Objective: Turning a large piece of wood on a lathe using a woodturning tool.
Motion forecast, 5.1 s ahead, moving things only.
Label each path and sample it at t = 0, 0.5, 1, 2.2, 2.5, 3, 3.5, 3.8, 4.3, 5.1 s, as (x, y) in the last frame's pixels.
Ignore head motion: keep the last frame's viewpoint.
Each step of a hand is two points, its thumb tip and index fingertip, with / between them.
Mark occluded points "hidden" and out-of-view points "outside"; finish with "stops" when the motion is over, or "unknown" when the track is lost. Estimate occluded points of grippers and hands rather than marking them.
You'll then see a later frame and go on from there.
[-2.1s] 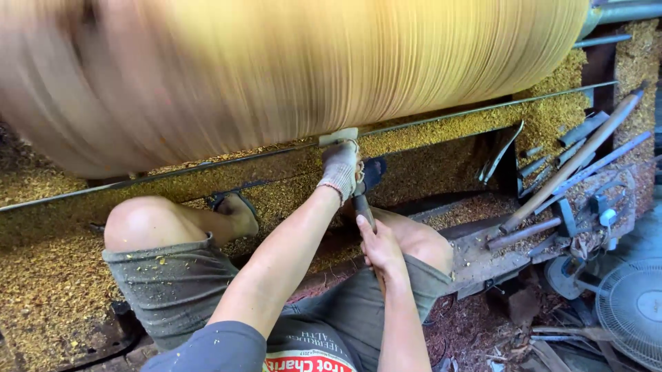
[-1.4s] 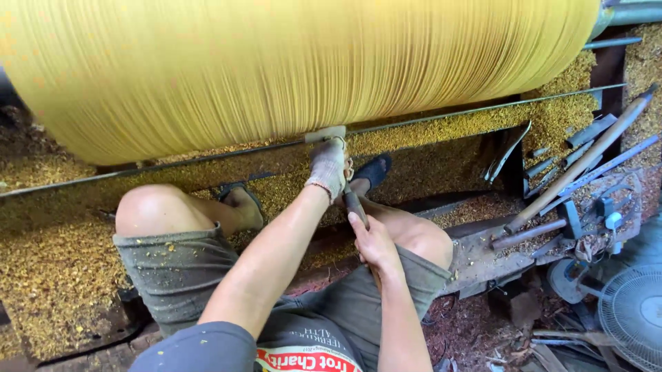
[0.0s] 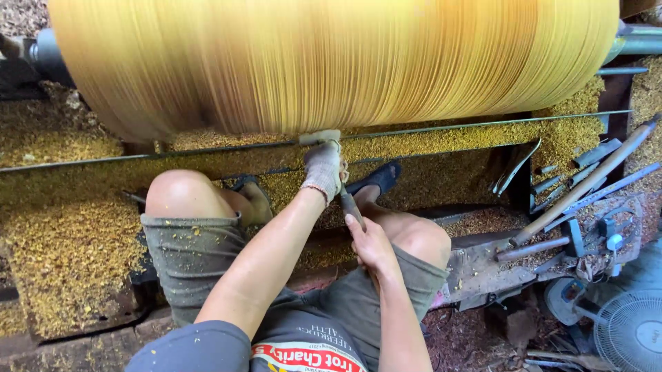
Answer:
long-handled woodturning tool: (350, 205) (345, 202) (343, 202) (348, 202) (350, 201) (358, 202) (367, 203) (387, 206) (389, 201) (379, 201)
left hand: (338, 144)/(337, 151) (332, 142)/(333, 150) (328, 144)/(327, 151) (333, 141)/(334, 147) (337, 139)/(339, 146) (345, 138)/(347, 147) (360, 140)/(362, 148) (387, 145)/(386, 151) (387, 138)/(388, 147) (374, 137)/(376, 145)
right hand: (349, 214)/(349, 227) (344, 212)/(346, 227) (342, 212)/(344, 229) (349, 213)/(350, 228) (352, 213)/(351, 227) (360, 211)/(358, 227) (370, 212)/(368, 229) (388, 215)/(384, 233) (389, 210)/(385, 230) (379, 208)/(374, 223)

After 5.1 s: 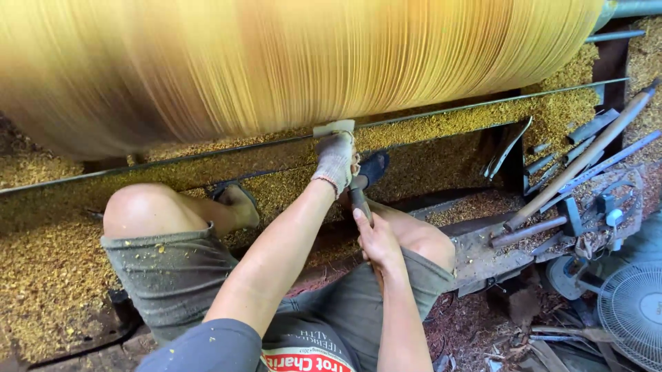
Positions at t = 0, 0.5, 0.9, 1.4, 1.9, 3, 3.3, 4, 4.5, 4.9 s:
long-handled woodturning tool: (359, 199) (344, 202) (335, 203) (327, 206) (322, 209) (315, 211) (313, 209) (309, 212) (307, 211) (302, 207)
left hand: (349, 134)/(352, 142) (331, 133)/(332, 146) (322, 140)/(321, 147) (312, 141)/(316, 152) (303, 142)/(304, 151) (291, 145)/(297, 154) (290, 145)/(294, 155) (282, 147)/(288, 156) (278, 148)/(282, 157) (276, 148)/(281, 157)
right hand: (358, 207)/(355, 222) (345, 212)/(345, 227) (333, 214)/(334, 231) (326, 217)/(327, 233) (319, 217)/(322, 233) (313, 222)/(315, 233) (310, 223)/(314, 236) (304, 222)/(310, 237) (301, 222)/(308, 237) (298, 222)/(306, 239)

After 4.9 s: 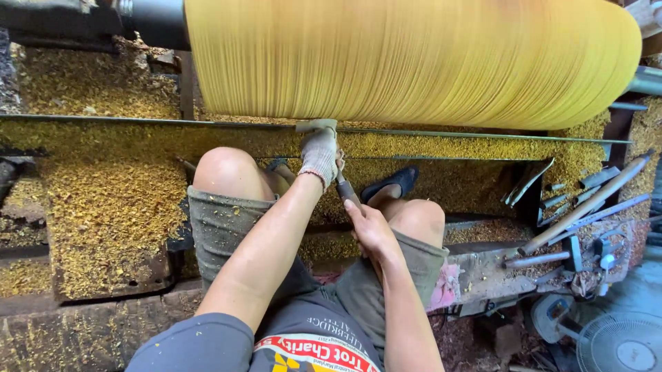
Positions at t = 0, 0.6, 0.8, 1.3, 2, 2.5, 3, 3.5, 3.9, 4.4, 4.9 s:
long-handled woodturning tool: (346, 192) (344, 193) (343, 192) (339, 192) (329, 190) (337, 202) (373, 186) (373, 202) (357, 215) (330, 227) (334, 215)
left hand: (329, 134)/(332, 143) (326, 137)/(328, 146) (323, 130)/(325, 142) (319, 134)/(324, 145) (310, 131)/(315, 139) (308, 120)/(309, 129) (364, 108)/(362, 108) (373, 137)/(370, 146) (368, 135)/(363, 148) (340, 162)/(331, 171) (340, 151)/(339, 156)
right hand: (347, 203)/(346, 221) (346, 202)/(345, 220) (345, 202)/(344, 220) (342, 202)/(343, 221) (330, 203)/(334, 222) (341, 212)/(338, 229) (380, 197)/(372, 207) (376, 215)/(370, 228) (357, 231)/(349, 230) (324, 242)/(322, 257) (330, 226)/(327, 248)

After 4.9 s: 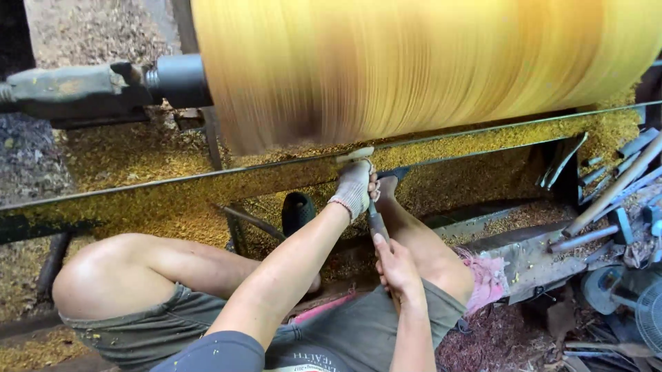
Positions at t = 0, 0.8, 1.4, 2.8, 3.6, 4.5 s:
long-handled woodturning tool: (376, 224) (377, 219) (374, 219) (360, 219) (354, 221) (352, 219)
left hand: (370, 164)/(371, 169) (373, 157)/(373, 165) (369, 158)/(367, 164) (349, 156)/(351, 163) (342, 160)/(342, 165) (341, 158)/(338, 167)
right hand: (378, 235)/(377, 255) (378, 228)/(374, 248) (374, 229)/(371, 247) (360, 228)/(357, 242) (355, 231)/(356, 248) (353, 229)/(351, 243)

